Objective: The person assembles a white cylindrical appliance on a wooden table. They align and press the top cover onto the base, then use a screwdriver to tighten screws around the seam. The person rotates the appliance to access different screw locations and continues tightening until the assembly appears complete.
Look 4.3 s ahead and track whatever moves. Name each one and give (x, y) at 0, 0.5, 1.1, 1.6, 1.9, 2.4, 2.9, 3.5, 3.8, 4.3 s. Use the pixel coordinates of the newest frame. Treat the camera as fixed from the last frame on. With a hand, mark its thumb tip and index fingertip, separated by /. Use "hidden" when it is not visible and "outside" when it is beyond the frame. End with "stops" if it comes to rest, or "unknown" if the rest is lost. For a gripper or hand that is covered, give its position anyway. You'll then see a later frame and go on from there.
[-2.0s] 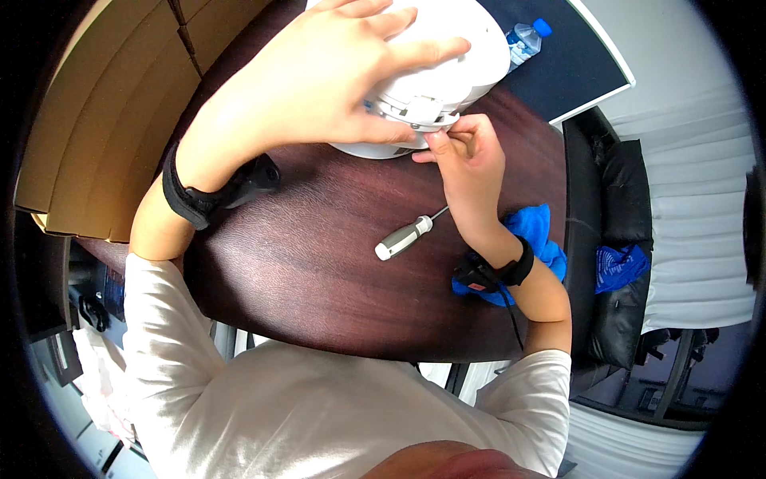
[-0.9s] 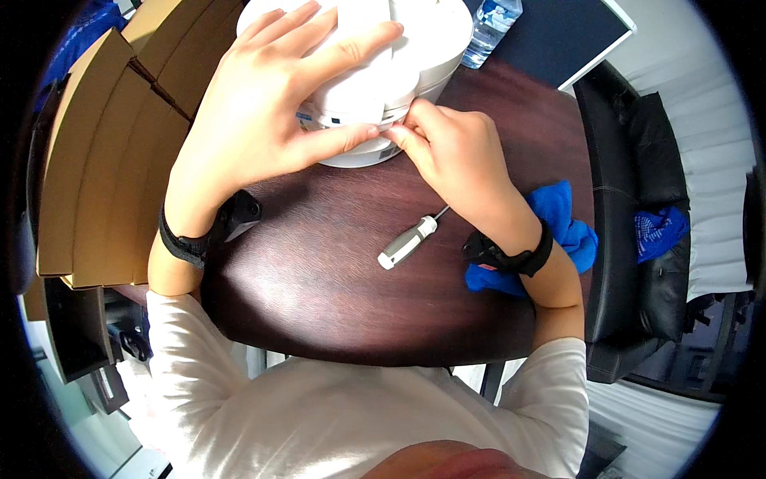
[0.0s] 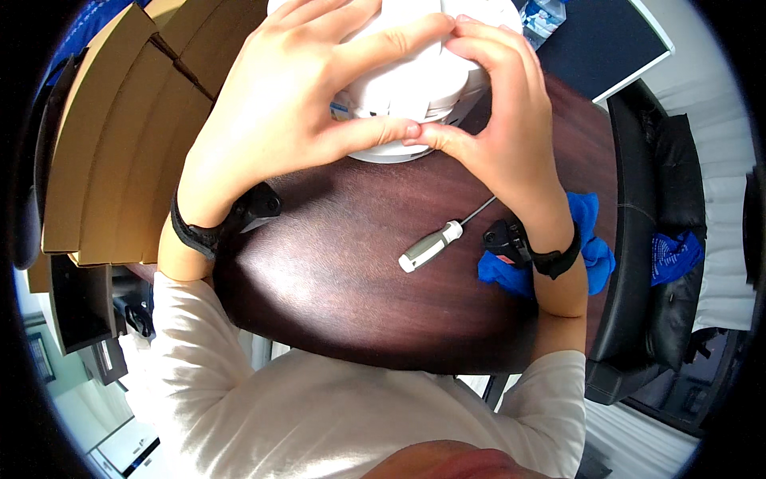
white cylindrical appliance: (401, 66) (395, 69) (397, 65) (398, 64) (392, 50) stops
small white plastic cover: (416, 123) (417, 123) (410, 125) (411, 126) (408, 125) (397, 137) (396, 183) (400, 184) (403, 185) (413, 163)
left hand: (409, 129)/(457, 22) (411, 127)/(437, 12) (388, 122)/(456, 19) (381, 130)/(435, 15) (371, 122)/(369, 26) (362, 151)/(332, 85) (353, 194)/(374, 160) (357, 201)/(380, 169) (364, 201)/(384, 167) (378, 187)/(391, 153)
right hand: (416, 125)/(454, 42) (417, 125)/(452, 47) (417, 129)/(450, 46) (419, 132)/(449, 45) (422, 133)/(470, 93) (401, 163)/(438, 151) (413, 205)/(429, 180) (420, 208)/(430, 186) (424, 205)/(436, 182) (425, 182)/(445, 146)

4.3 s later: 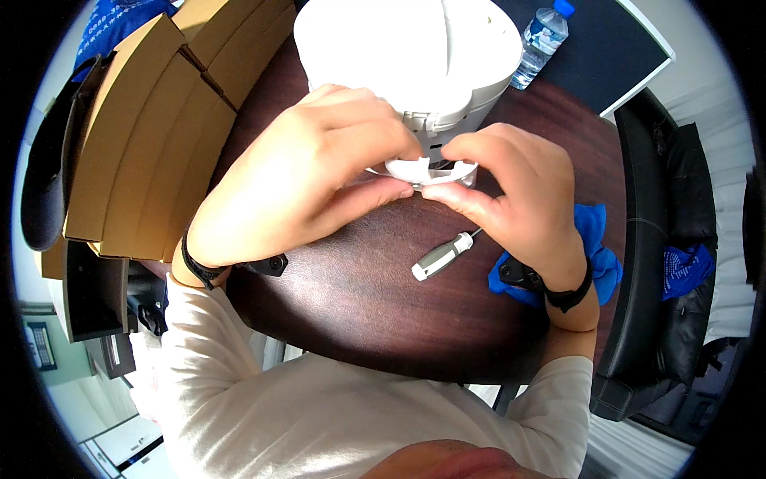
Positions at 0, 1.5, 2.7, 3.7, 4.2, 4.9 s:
white cylindrical appliance: (408, 69) (408, 69) (416, 85) (426, 94) (426, 91) (418, 95)
small white plastic cover: (425, 174) (420, 114) (427, 142) (426, 140) (423, 138) (421, 145)
left hand: (394, 194)/(405, 164) (411, 140)/(404, 113) (406, 134)/(438, 35) (419, 137)/(453, 33) (411, 144)/(445, 26) (431, 134)/(429, 24)
right hand: (437, 192)/(453, 158) (450, 163)/(456, 151) (437, 147)/(469, 121) (437, 140)/(465, 64) (439, 136)/(469, 56) (439, 130)/(465, 62)

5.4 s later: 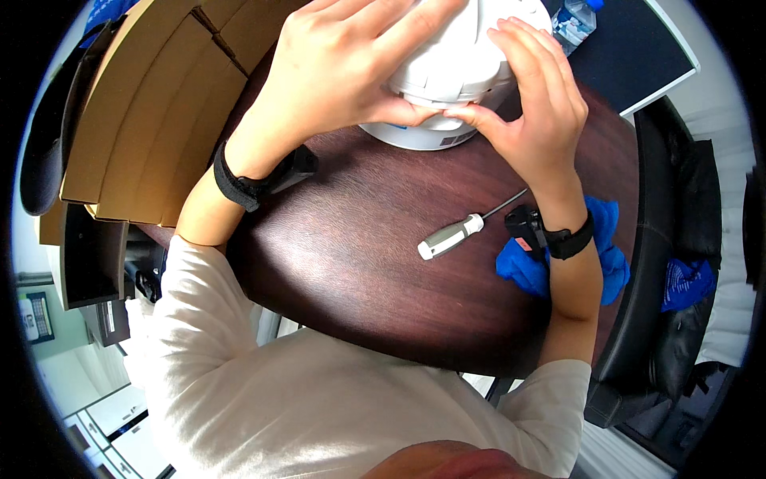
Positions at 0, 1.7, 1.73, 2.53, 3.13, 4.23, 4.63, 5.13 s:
white cylindrical appliance: (440, 57) (439, 57) (439, 57) (439, 61) (431, 46) (428, 37) (431, 39) (445, 42)
small white plastic cover: (440, 114) (440, 112) (439, 112) (442, 115) (458, 109) (463, 110) (464, 114) (480, 109)
left hand: (451, 97)/outside (446, 100)/(499, 17) (444, 99)/(496, 18) (432, 93)/(491, 31) (437, 96)/(495, 33) (450, 99)/(508, 39) (451, 99)/(508, 40) (477, 96)/(528, 32)
right hand: (458, 102)/(491, 31) (457, 99)/(491, 34) (457, 98)/(491, 34) (464, 98)/(496, 35) (480, 98)/(512, 27) (279, 175)/(277, 165) (334, 219)/(343, 205) (489, 110)/(494, 110)

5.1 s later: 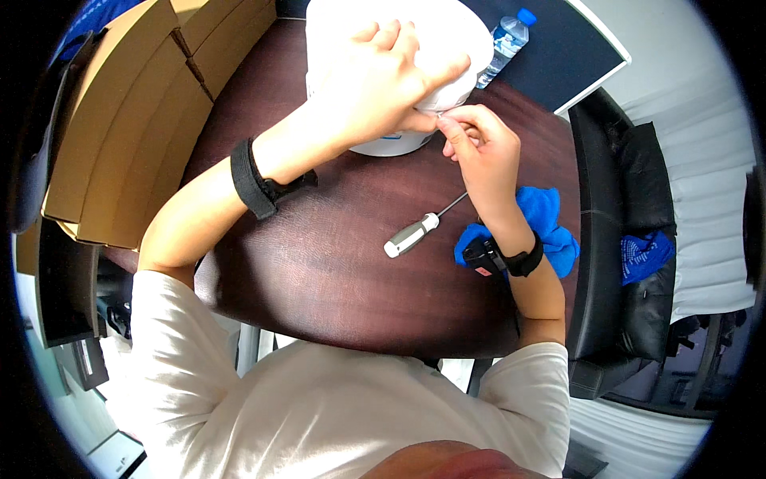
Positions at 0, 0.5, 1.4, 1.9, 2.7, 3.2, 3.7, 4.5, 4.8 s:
white cylindrical appliance: (401, 66) (399, 75) (403, 85) (402, 88) (403, 90) (407, 91) stops
left hand: (428, 109)/(470, 53) (422, 112)/(478, 58) (433, 107)/(470, 56) (436, 99)/(461, 46) (452, 95)/(479, 50) (457, 111)/(470, 49) stops

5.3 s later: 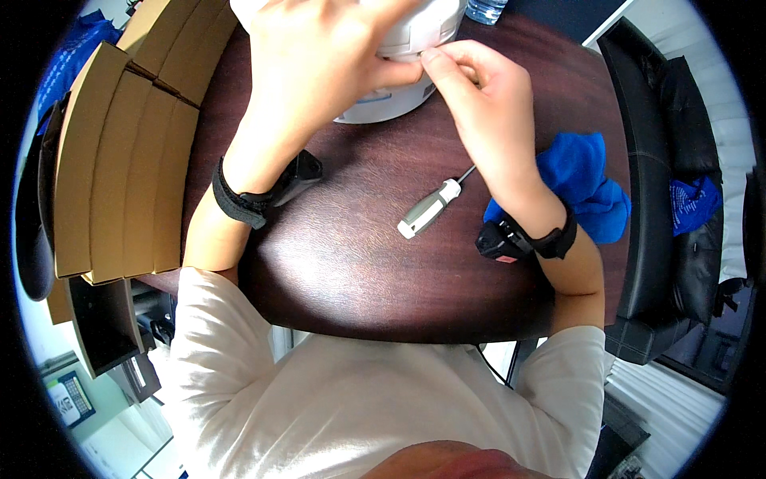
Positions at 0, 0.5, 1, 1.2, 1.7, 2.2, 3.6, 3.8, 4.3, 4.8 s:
small white plastic cover: (408, 60) (408, 59) (408, 60) (410, 61) (406, 61) (409, 60) (421, 58) (420, 59) (426, 59) (419, 59)
left hand: (429, 52)/outside (436, 54)/outside (436, 47)/outside (423, 44)/outside (443, 52)/outside (441, 51)/outside (408, 55)/outside (402, 59)/outside (408, 55)/outside (414, 57)/outside
right hand: (425, 56)/(423, 67) (423, 69)/(441, 61) (426, 58)/(436, 65) (429, 62)/(444, 60) (421, 70)/(438, 64) (426, 58)/(438, 64) (462, 65)/(472, 81) (458, 166)/(481, 173) (438, 68)/outside (438, 58)/outside

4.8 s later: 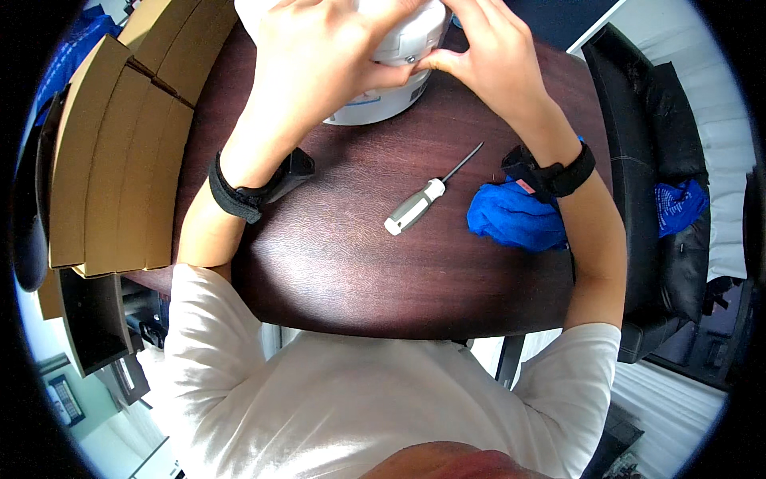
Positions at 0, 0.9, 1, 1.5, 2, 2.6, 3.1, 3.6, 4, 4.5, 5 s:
white cylindrical appliance: (359, 43) (357, 35) (357, 35) (363, 65) (360, 47) (352, 39) (353, 40) (352, 45) stops
gray and white screwdriver: (421, 201) (421, 201) (421, 201) (422, 202) (428, 197) (511, 207) (522, 169) (521, 167) (463, 210) (521, 182) (528, 159)
left hand: (402, 62)/outside (392, 54)/outside (392, 55)/outside (387, 48)/outside (387, 53)/outside (386, 43)/outside (392, 54)/outside (391, 51)/outside (393, 54)/outside (392, 48)/outside (386, 55)/outside
right hand: (425, 63)/outside (421, 53)/outside (422, 52)/outside (412, 179)/(462, 184) (412, 206)/(441, 227) (511, 231)/(524, 213) (514, 183)/(529, 160) (509, 180)/(525, 149) (447, 220)/(436, 203) (507, 195)/(517, 165) (520, 172)/(530, 134)

